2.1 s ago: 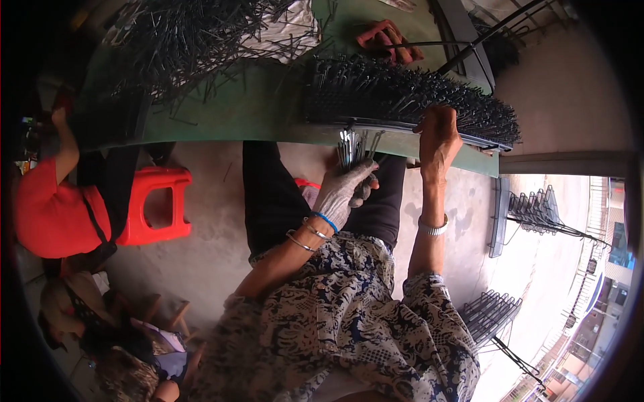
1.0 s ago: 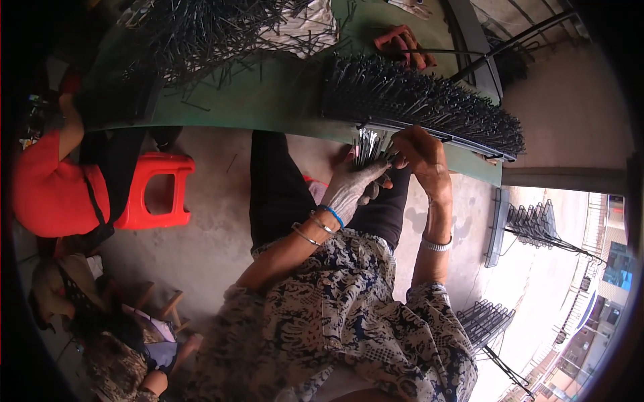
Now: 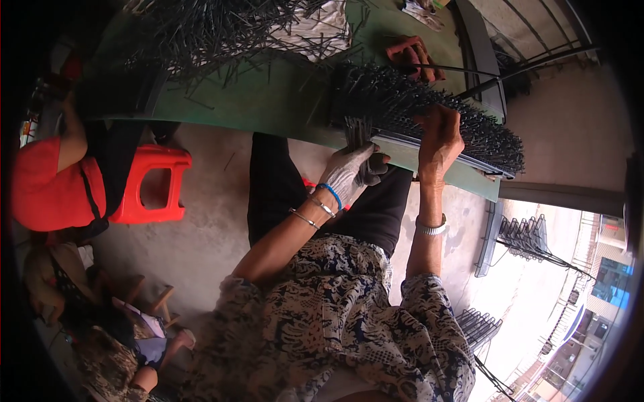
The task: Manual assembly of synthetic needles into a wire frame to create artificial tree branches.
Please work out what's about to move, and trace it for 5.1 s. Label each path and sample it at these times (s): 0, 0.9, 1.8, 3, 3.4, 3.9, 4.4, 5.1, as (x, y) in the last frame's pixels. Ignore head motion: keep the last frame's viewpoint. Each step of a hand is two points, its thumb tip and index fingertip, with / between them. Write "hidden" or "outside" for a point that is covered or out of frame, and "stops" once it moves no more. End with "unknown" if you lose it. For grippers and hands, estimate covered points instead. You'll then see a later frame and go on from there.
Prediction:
bundle of thin dark needles: (358, 136) (357, 137) (362, 144) (356, 135) (355, 136) (354, 138) (356, 142) (366, 148)
left hand: (371, 144)/(376, 149) (370, 145)/(373, 152) (379, 153)/(382, 159) (371, 141)/(375, 147) (369, 146)/(372, 150) (370, 148)/(369, 154) (373, 153)/(373, 160) (379, 160)/(381, 166)
right hand: (436, 111)/(435, 110) (430, 104)/(426, 102) (395, 139)/(391, 137) (445, 126)/(444, 124) (442, 123)/(441, 121) (440, 117)/(437, 116) (431, 113)/(432, 108) (430, 105)/(429, 100)

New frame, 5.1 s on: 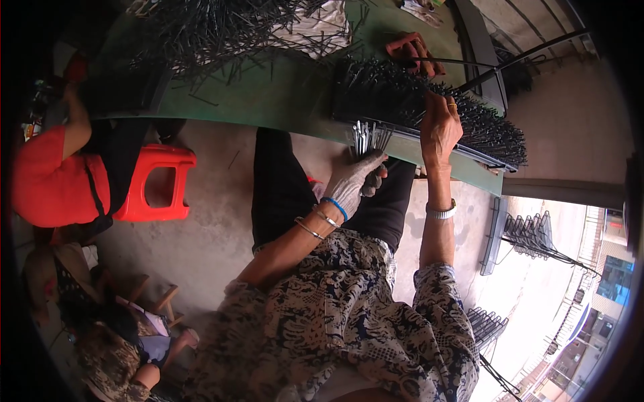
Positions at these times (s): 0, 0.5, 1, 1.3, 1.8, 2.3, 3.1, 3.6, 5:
single thin dark needle: hidden hidden (394, 146) (413, 140) hidden hidden hidden hidden hidden
right hand: (431, 98)/(430, 93) (427, 100)/(428, 92) (402, 135)/(399, 131) (436, 131)/(434, 128) (434, 116)/(434, 110) (414, 146)/(412, 145) (427, 113)/(429, 106) (418, 132)/(415, 134) (411, 94)/(414, 91)

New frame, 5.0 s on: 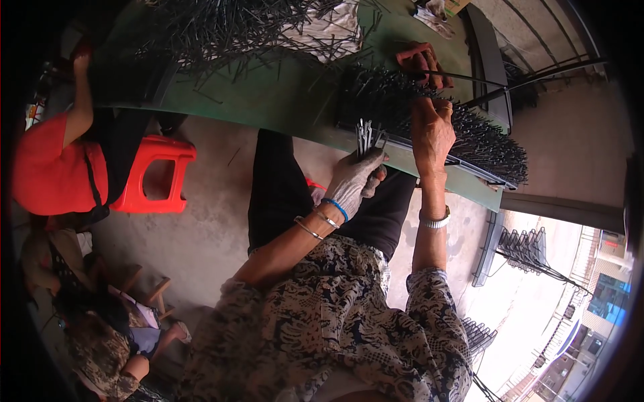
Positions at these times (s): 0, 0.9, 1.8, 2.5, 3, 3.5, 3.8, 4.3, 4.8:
left hand: (380, 154)/(384, 160) (383, 150)/(389, 160) (379, 150)/(387, 161) (386, 158)/(387, 173) (388, 161)/(388, 175) (379, 155)/(385, 161) (384, 160)/(387, 167) stops
right hand: (417, 107)/(420, 104) (444, 111)/(445, 109) (410, 143)/(408, 143) (435, 116)/(434, 114) (422, 131)/(424, 126) (449, 132)/(450, 131) (448, 123)/(449, 120) (445, 127)/(445, 124) (417, 133)/(420, 130)

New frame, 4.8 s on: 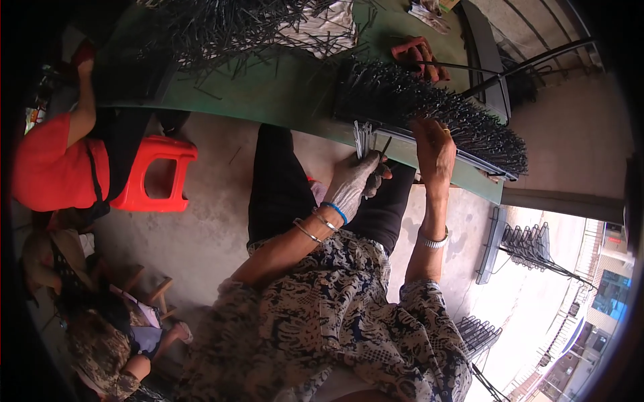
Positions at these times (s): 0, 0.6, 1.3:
bundle of thin dark needles: (363, 142) (359, 146) (379, 130)
left hand: (377, 152)/(383, 161) (362, 152)/(371, 160) (383, 145)/(389, 156)
right hand: (415, 125)/(418, 122) (478, 87)/(480, 82) (393, 137)/(390, 133)

